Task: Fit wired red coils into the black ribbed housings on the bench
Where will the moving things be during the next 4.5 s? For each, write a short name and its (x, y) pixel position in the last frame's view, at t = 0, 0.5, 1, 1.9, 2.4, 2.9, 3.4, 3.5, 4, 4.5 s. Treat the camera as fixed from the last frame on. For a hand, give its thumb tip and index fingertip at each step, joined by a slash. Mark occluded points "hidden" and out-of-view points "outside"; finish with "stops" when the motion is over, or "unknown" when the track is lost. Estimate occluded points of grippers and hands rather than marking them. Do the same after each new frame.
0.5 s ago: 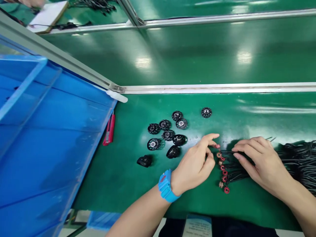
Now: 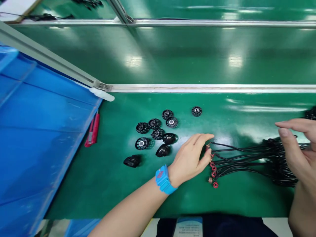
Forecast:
bundle of black cables with red coils: (264, 160) (269, 156) (260, 156) stops
thin metal tool: (267, 133) (279, 132) (271, 133) (268, 132) (250, 134) (252, 133) (247, 133) (248, 133) (238, 137) (244, 134)
black ribbed housing: (197, 111) (197, 111) (197, 111) (198, 112) (197, 126) (197, 126) (197, 126) (197, 126) (197, 126) (202, 143)
wired red coil: hidden hidden hidden (207, 142) (214, 143) (214, 145) (215, 155) (216, 156) (255, 144) (285, 130)
left hand: (208, 149)/(214, 139) (210, 149)/(213, 139) (213, 155)/(215, 142) (194, 121)/(206, 112) (200, 154)/(211, 136) (215, 155)/(210, 146) (219, 162)/(211, 145) (219, 163)/(210, 143) (206, 145)/(204, 127) (205, 145)/(209, 131)
right hand: (284, 132)/(279, 127) (239, 148)/(234, 146) (235, 147)/(234, 146) (226, 142)/(223, 136) (225, 149)/(225, 150) (229, 155)/(229, 152) (223, 159)/(220, 152) (226, 158)/(221, 154) (256, 144)/(254, 148) (280, 131)/(279, 144)

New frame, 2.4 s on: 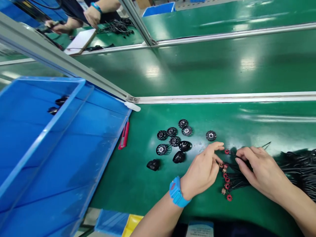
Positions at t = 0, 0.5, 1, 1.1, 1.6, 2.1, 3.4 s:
thin metal tool: (266, 145) (268, 145) (261, 145) (263, 146) (252, 148) (259, 146) (268, 145)
black ribbed housing: (211, 136) (211, 136) (211, 136) (211, 136) (211, 136) (215, 151) (226, 159)
wired red coil: (227, 152) (228, 155) (229, 166) (230, 167) (271, 159) (306, 149) (229, 159)
left hand: (213, 162)/(224, 145) (228, 165)/(224, 156) (232, 173)/(224, 155) (233, 174)/(224, 153) (219, 154)/(217, 137) (219, 153)/(222, 140) (229, 164)/(227, 154)
right hand: (238, 159)/(238, 160) (243, 166)/(243, 163) (237, 170)/(234, 163) (240, 169)/(235, 165) (272, 158)/(269, 162) (298, 147)/(298, 160) (233, 162)/(230, 158)

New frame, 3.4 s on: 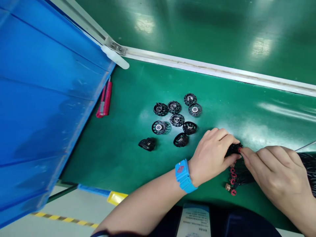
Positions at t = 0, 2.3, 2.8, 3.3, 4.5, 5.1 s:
thin metal tool: (305, 146) (250, 163) hidden hidden hidden hidden
black ribbed housing: (234, 149) (236, 150) (240, 128) stops
wired red coil: (240, 150) (240, 150) (242, 128) stops
wired red coil: hidden hidden hidden (230, 146) (241, 147) (249, 159)
left hand: (237, 155)/(237, 145) (237, 156)/(239, 148) (235, 165)/(233, 150) (228, 153)/(232, 146) (237, 152)/(238, 143) (254, 168)/(245, 156)
right hand: (248, 156)/(244, 150) (272, 192)/(274, 199) unknown

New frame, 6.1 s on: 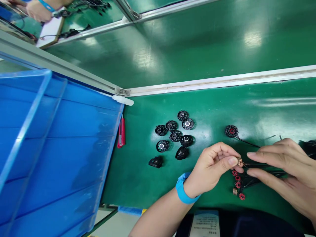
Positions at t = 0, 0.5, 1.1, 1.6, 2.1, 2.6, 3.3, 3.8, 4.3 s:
thin metal tool: (269, 138) (283, 138) (276, 139) (283, 139) (272, 139) (282, 138) (294, 138) (306, 143) (304, 140)
black ribbed housing: (188, 124) (188, 124) (188, 124) (188, 124) (188, 124) (198, 133) (216, 147) (221, 151) (227, 155)
wired red coil: (240, 162) (240, 162) (240, 163) (240, 163) (294, 159) outside (258, 159) (245, 152) (242, 156)
left hand: (241, 161)/(237, 161) (242, 163)/(237, 161) (241, 160)/(236, 162) (242, 168)/(227, 153) (219, 148)/(212, 135) (201, 134)/(200, 115) (224, 162)/(222, 139) (220, 144)/(214, 133) (231, 161)/(230, 142)
right hand: (253, 166)/(249, 158) (255, 164)/(249, 167) (244, 165)/(240, 158) (249, 166)/(246, 164) (296, 160)/(294, 159) outside (264, 164)/(260, 162) (252, 158)/(249, 154) (249, 160)/(247, 156)

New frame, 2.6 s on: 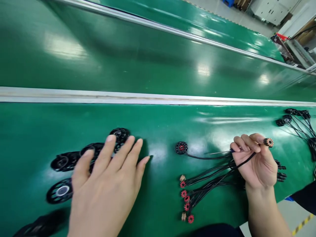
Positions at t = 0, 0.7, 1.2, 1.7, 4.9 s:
thin metal tool: (220, 153) (225, 151) (232, 154) (231, 152) hidden
black ribbed housing: (142, 162) (163, 175) (170, 178) (177, 180) (187, 153)
wired red coil: (269, 142) (207, 175) (197, 171) (195, 175) (189, 153)
left hand: (147, 160)/(148, 137) (176, 189)/(173, 163) (170, 169)/(165, 156) (184, 186)/(182, 164) (181, 169)/(183, 164)
right hand: (267, 144)/(257, 147) (210, 180)/(206, 179) (201, 176)/(198, 173) (199, 180)/(197, 176) unknown

